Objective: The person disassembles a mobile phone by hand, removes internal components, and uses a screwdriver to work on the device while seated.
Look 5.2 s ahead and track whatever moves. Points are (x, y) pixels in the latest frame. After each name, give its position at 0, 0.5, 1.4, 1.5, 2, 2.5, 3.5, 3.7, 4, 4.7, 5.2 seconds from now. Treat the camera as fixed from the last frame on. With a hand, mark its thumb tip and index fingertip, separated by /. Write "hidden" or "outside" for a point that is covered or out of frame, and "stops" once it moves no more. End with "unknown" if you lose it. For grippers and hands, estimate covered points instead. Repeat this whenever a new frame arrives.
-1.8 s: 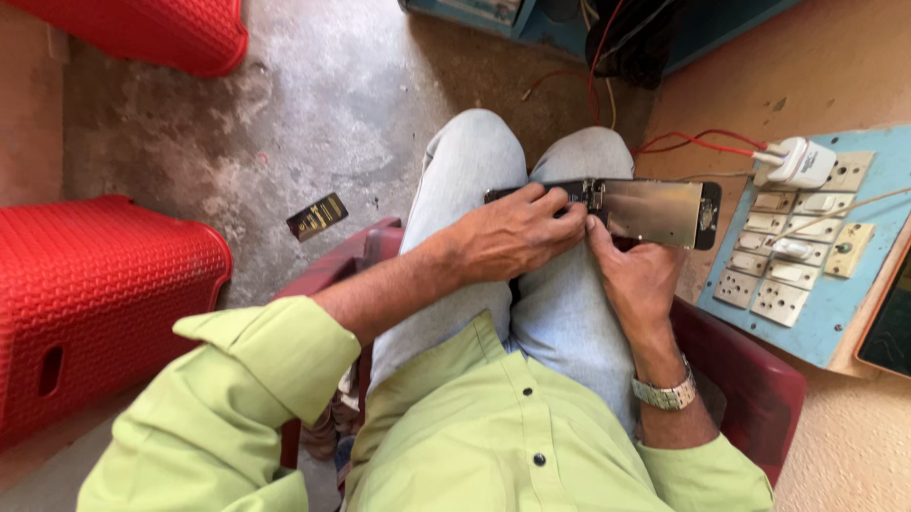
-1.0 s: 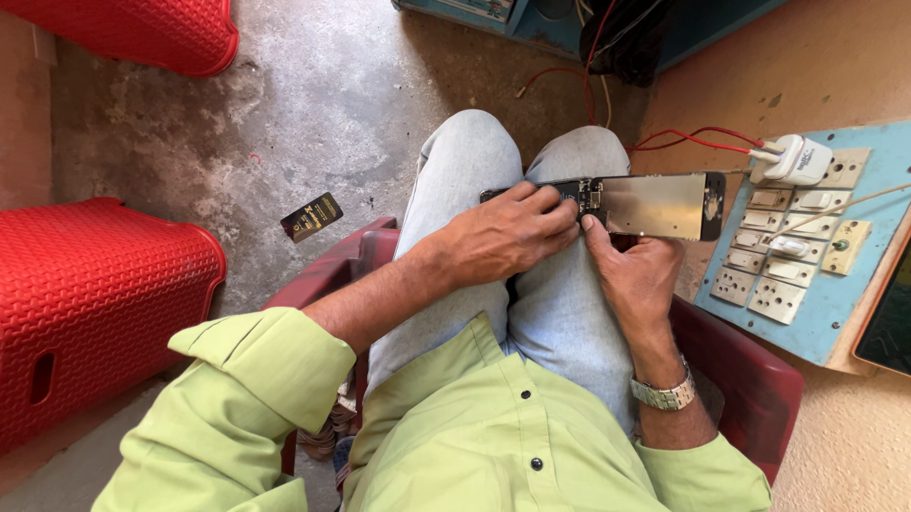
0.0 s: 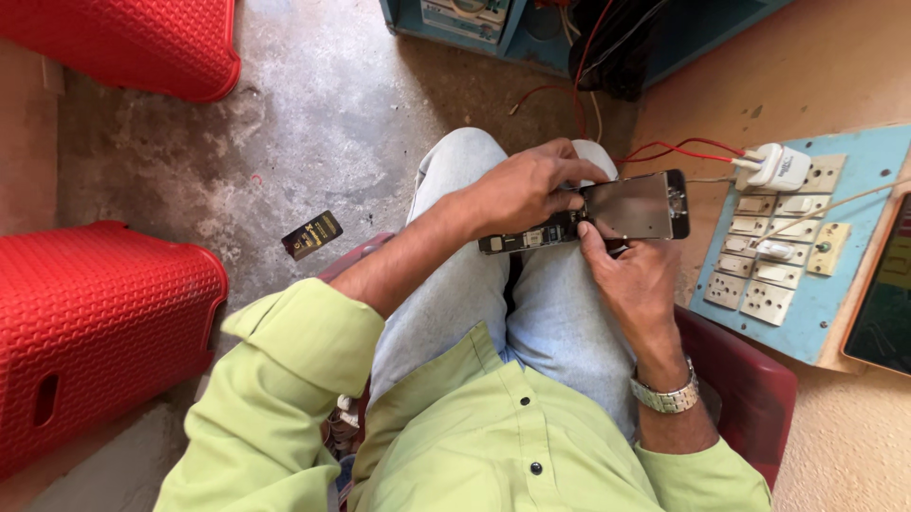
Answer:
opened black smartphone: (591, 213) (573, 206) (563, 213) (559, 214) (567, 211) (564, 211) (561, 207) (560, 206) stops
left hand: (585, 203)/(612, 176) (568, 195)/(576, 176) (544, 210)/(542, 197) (545, 209)/(541, 198) (550, 215)/(543, 204) (558, 214)/(543, 201) (560, 210)/(539, 194) stops
right hand: (582, 225)/(595, 224) (589, 221)/(603, 194) (586, 225)/(579, 200) (586, 226)/(579, 204) (586, 232)/(598, 213) (584, 228)/(593, 213) (583, 229)/(583, 208) stops

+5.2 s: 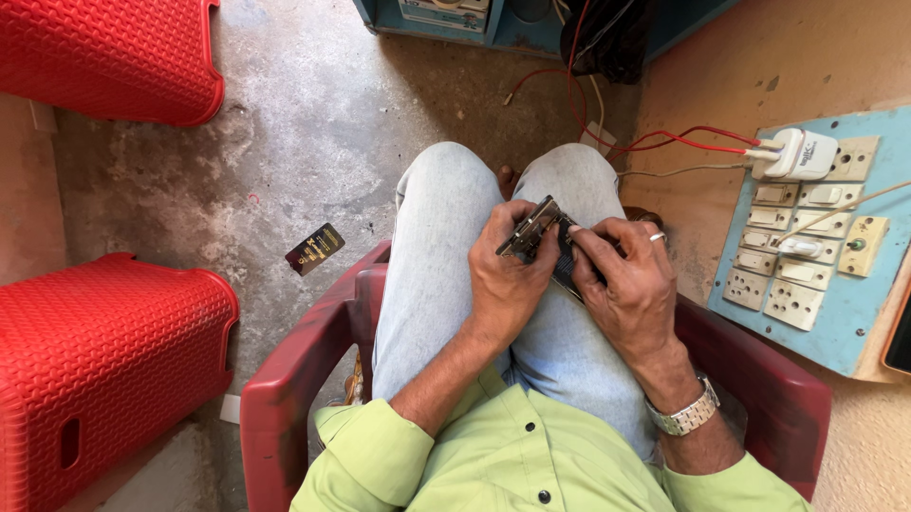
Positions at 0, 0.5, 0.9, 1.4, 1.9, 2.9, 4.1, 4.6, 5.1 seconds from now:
right hand: (580, 251)/(579, 229) (581, 249)/(576, 225) (582, 250)/(573, 224) (580, 251)/(575, 227) (582, 251)/(574, 226) (590, 246)/(597, 237) (589, 256)/(575, 226) (586, 257)/(573, 225) (592, 254)/(583, 231)

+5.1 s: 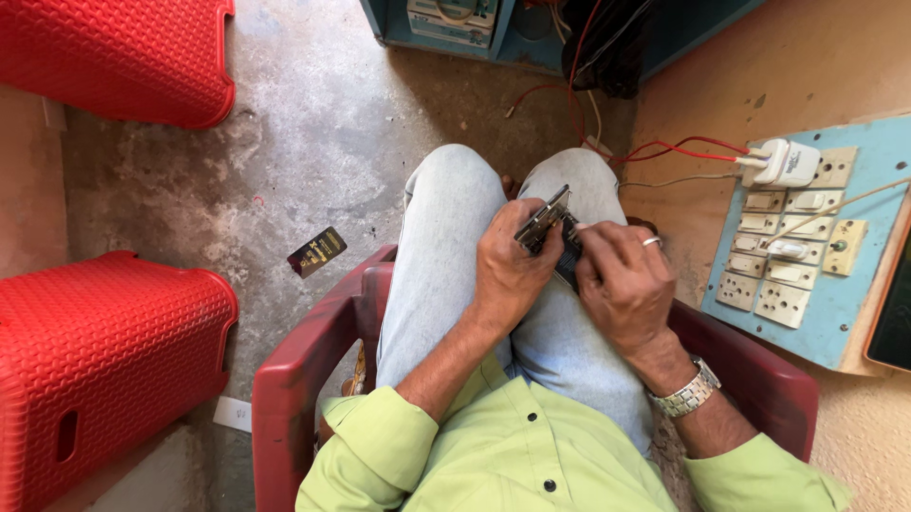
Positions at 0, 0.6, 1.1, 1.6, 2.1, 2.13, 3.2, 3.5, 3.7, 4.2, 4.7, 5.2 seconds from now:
right hand: (593, 248)/(585, 225) (583, 235)/(588, 216) (583, 223)/(587, 213) (585, 220)/(583, 213) (585, 224)/(582, 211) (584, 225)/(582, 212) (582, 243)/(578, 226) stops

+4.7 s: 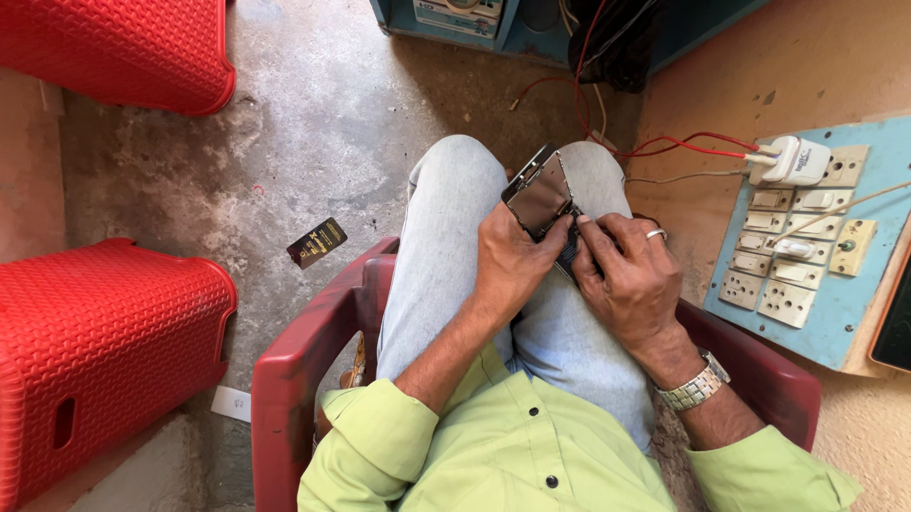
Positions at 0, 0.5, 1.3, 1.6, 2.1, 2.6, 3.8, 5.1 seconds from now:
right hand: (582, 242)/(583, 218) (582, 239)/(580, 214) (605, 237)/(602, 224) (602, 243)/(594, 226) (597, 251)/(588, 222) (594, 248)/(585, 221) (599, 242)/(587, 219) (589, 245)/(582, 215)

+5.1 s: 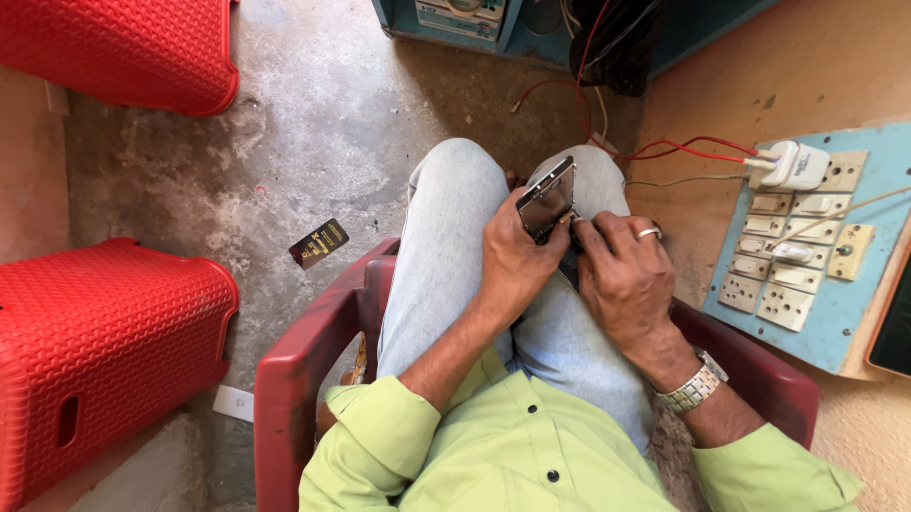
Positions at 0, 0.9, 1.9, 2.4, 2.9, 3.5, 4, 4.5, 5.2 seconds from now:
right hand: (587, 248)/(581, 219) (604, 243)/(600, 229) (591, 223)/(591, 213) (590, 220)/(588, 207) (592, 228)/(588, 214) (591, 230)/(589, 219) (588, 223)/(589, 210) (586, 221)/(589, 213) (586, 226)/(587, 217)

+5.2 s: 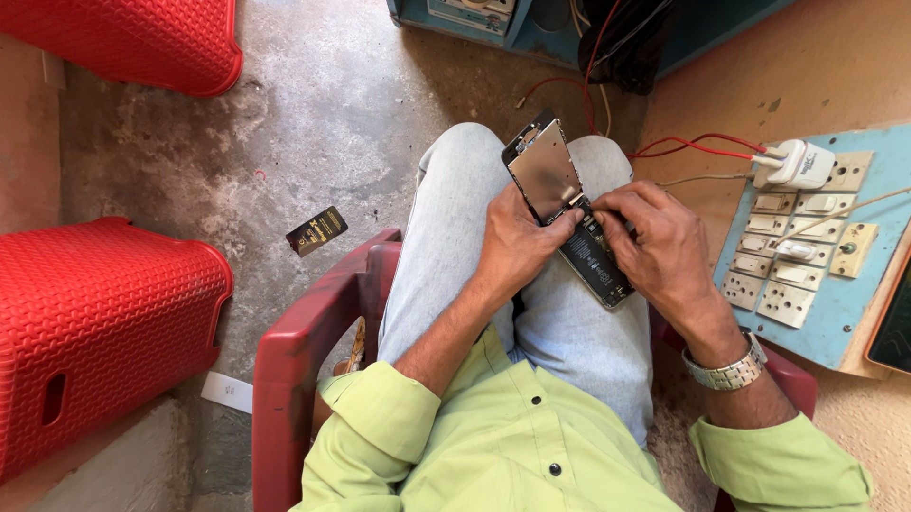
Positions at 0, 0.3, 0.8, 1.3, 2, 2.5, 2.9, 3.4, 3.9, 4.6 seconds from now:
right hand: (599, 214)/(599, 204) (601, 222)/(599, 207) (603, 240)/(595, 212) (606, 238)/(589, 210) (596, 216)/(600, 214) (609, 238)/(605, 219) (606, 247)/(599, 217) (605, 244)/(600, 218) (600, 238)/(599, 215) (613, 248)/(605, 218)

